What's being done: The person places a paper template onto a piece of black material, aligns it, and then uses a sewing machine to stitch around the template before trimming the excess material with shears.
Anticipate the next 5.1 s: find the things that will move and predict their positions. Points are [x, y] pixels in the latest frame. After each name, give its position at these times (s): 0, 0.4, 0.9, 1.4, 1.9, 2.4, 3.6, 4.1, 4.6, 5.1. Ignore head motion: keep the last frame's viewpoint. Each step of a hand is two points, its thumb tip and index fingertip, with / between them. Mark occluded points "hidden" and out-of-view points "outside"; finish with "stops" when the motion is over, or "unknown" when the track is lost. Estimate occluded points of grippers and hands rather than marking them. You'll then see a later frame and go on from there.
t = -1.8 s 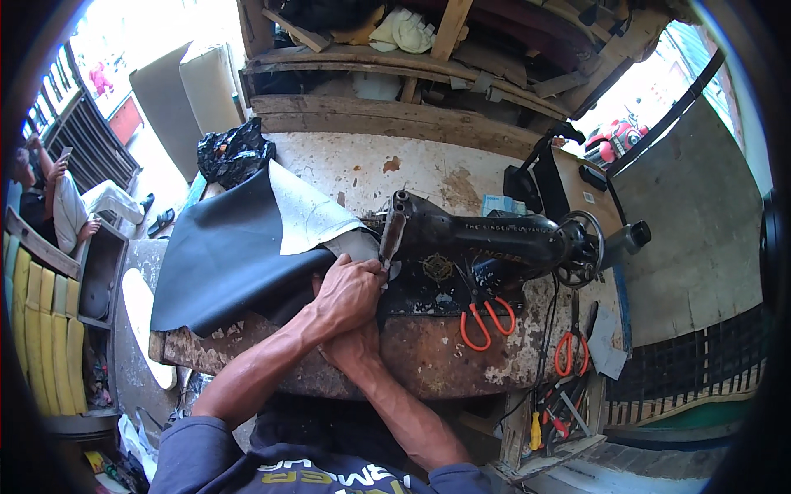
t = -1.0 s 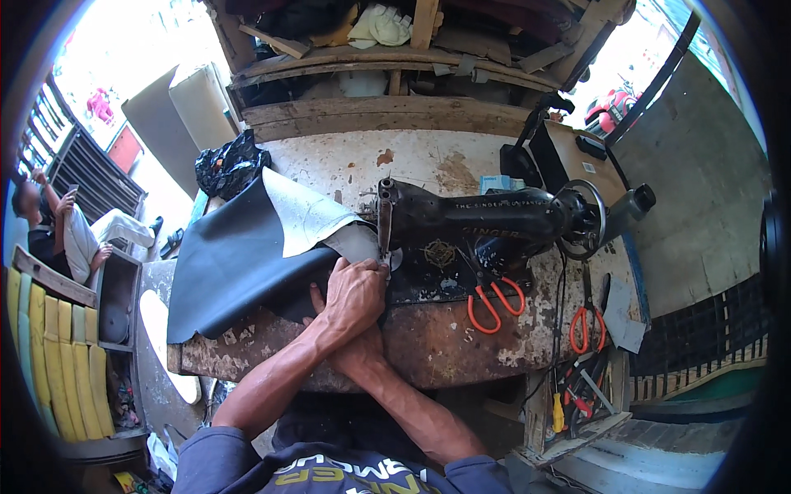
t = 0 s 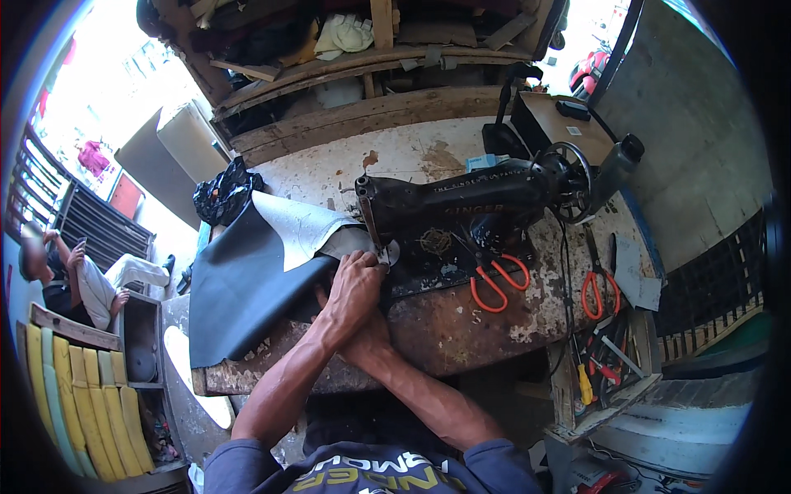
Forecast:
black leather-like material with white backing: [279, 268] [279, 269] [279, 266] [274, 262] [270, 264] [269, 271] [257, 303] [248, 330] stops
orange-handled shears: [489, 267] [489, 267] [489, 267] [489, 267] [489, 267] [489, 267] [489, 267] [469, 277] [346, 351] [334, 348]
left hand: [383, 281]/[385, 262] [371, 287]/[379, 270] [376, 285]/[384, 269] [365, 278]/[380, 258] [371, 281]/[381, 251] [395, 302]/[372, 262] [366, 357]/[339, 317] [315, 330]/[298, 303] [309, 328]/[293, 300] [311, 335]/[297, 307]
right hand: [319, 323]/[321, 288] [324, 321]/[324, 290] [327, 307]/[331, 279] [332, 304]/[338, 281] [409, 212]/[394, 209] [454, 247]/[448, 243] [585, 183]/[591, 174] [491, 305]/[492, 261] [370, 348]/[358, 358] [354, 334]/[353, 347]

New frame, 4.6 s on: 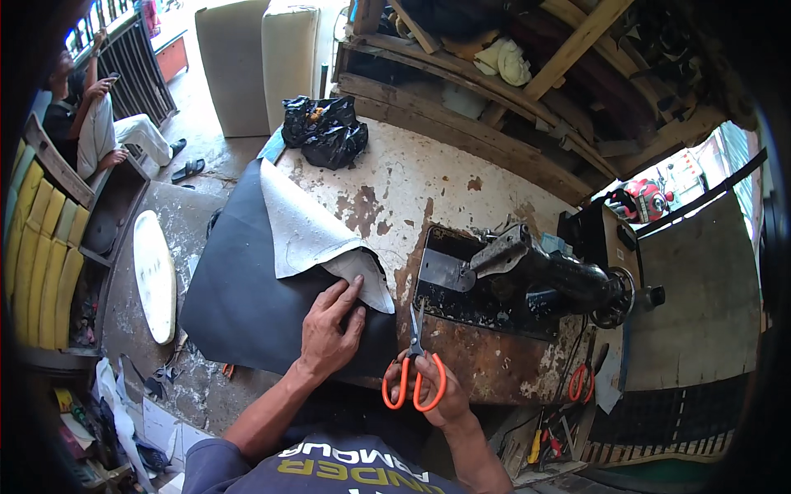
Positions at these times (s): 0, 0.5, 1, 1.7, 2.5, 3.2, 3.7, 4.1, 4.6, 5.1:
black leather-like material with white backing: [282, 279] [282, 279] [280, 288] [279, 291] [279, 292] [272, 290] [274, 291] [274, 289] [268, 295] [269, 296]
orange-handled shears: [415, 356] [403, 349] [397, 339] [384, 287] [386, 297] [331, 363] [325, 358] [338, 391] [327, 317] [335, 328]
left hand: [361, 311]/[359, 277] [362, 319]/[361, 286] [339, 311]/[329, 275] [281, 299]/[278, 299] [302, 309]/[298, 303] [290, 305]/[291, 304] [307, 322]/[303, 312] [296, 317]/[293, 310] [302, 336]/[299, 327] [293, 335]/[296, 332]
right hand: [426, 358]/[402, 360] [421, 341]/[397, 347] [397, 337]/[389, 324] [360, 288]/[377, 281] [363, 295]/[375, 287] [335, 362]/[334, 375] [329, 354]/[327, 368] [341, 400]/[349, 392] [307, 309]/[327, 310] [315, 320]/[331, 319]

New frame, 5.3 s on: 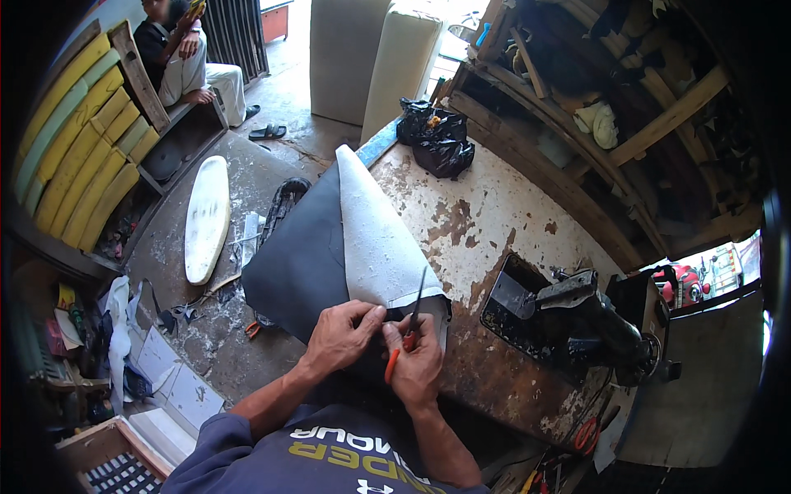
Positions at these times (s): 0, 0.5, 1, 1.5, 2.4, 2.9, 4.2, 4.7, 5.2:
black leather-like material with white backing: [345, 273] [333, 274] [330, 273] [327, 268] [330, 267] [331, 266] [337, 262] stops
orange-handled shears: [409, 333] [401, 375] [357, 356] [353, 326] [384, 353] [385, 349] [423, 360] [401, 359] [427, 344]
left hand: [380, 312]/[378, 316] [347, 303]/[341, 296] [335, 297]/[338, 294] [334, 303]/[337, 295] [370, 302]/[382, 284] [376, 295]/[383, 281] [394, 309]/[406, 292] [395, 310]/[405, 296] [402, 308]/[407, 295]
right hand: [387, 325]/[399, 329] [381, 369]/[379, 353] [362, 350]/[341, 363] [363, 314]/[337, 346] [396, 346]/[360, 360] [393, 340]/[360, 357] [439, 349]/[396, 362] [413, 352]/[372, 368] [444, 331]/[405, 343]

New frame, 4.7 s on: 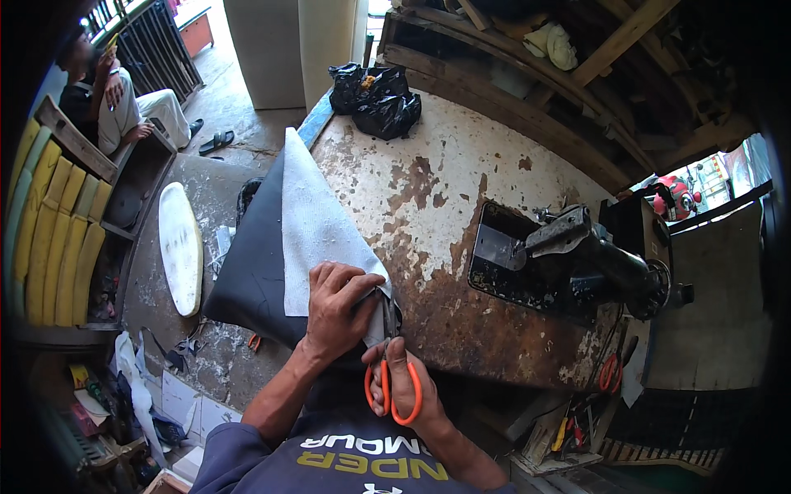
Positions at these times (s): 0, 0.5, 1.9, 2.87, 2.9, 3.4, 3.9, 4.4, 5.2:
black leather-like material with white backing: [299, 263] [299, 268] [363, 273] [366, 275] [365, 276] [363, 275] stops
orange-handled shears: [392, 350] [415, 329] [478, 375] [481, 393] [481, 393] [476, 396] [482, 396] [484, 390] [479, 389]
left hand: [373, 297]/[379, 280] [379, 293]/[380, 279] [468, 324]/[471, 317] [463, 344]/[477, 333] [462, 344]/[477, 333] [455, 345]/[482, 343] [444, 345]/[472, 346] [451, 341]/[472, 339] [453, 344]/[469, 341]
right hand: [400, 341]/[366, 364] [427, 311]/[391, 331] [470, 372]/[433, 377] [485, 390]/[442, 393] [485, 390]/[442, 394] [483, 393]/[437, 399] [490, 393]/[444, 397] [490, 388]/[446, 394] [486, 384]/[440, 395]

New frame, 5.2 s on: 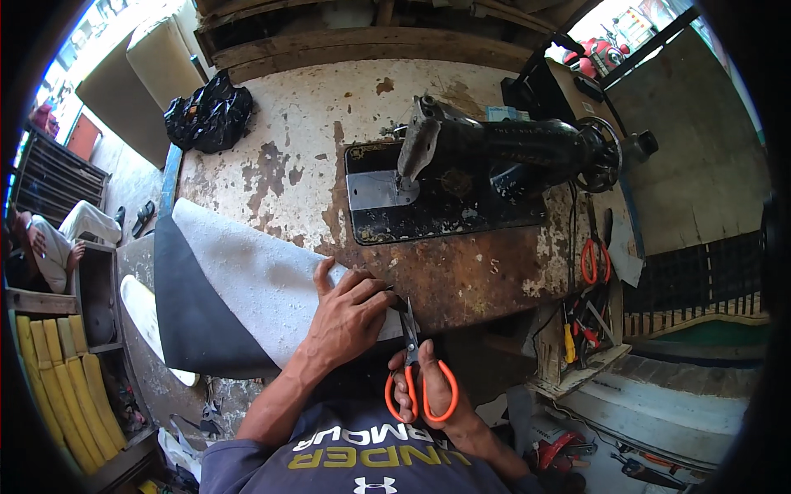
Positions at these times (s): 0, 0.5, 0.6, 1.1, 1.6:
orange-handled shears: [414, 354] [402, 337] [400, 334] [583, 318] [590, 343]
left hand: [380, 310]/[393, 301] [379, 311]/[392, 302] [379, 314]/[391, 304] [386, 291]/[389, 280] [333, 358]/[352, 322]
right hand: [431, 341]/[392, 368] [424, 326]/[380, 347] [420, 319]/[383, 342] [578, 317]/[601, 315] [374, 350]/[379, 308]

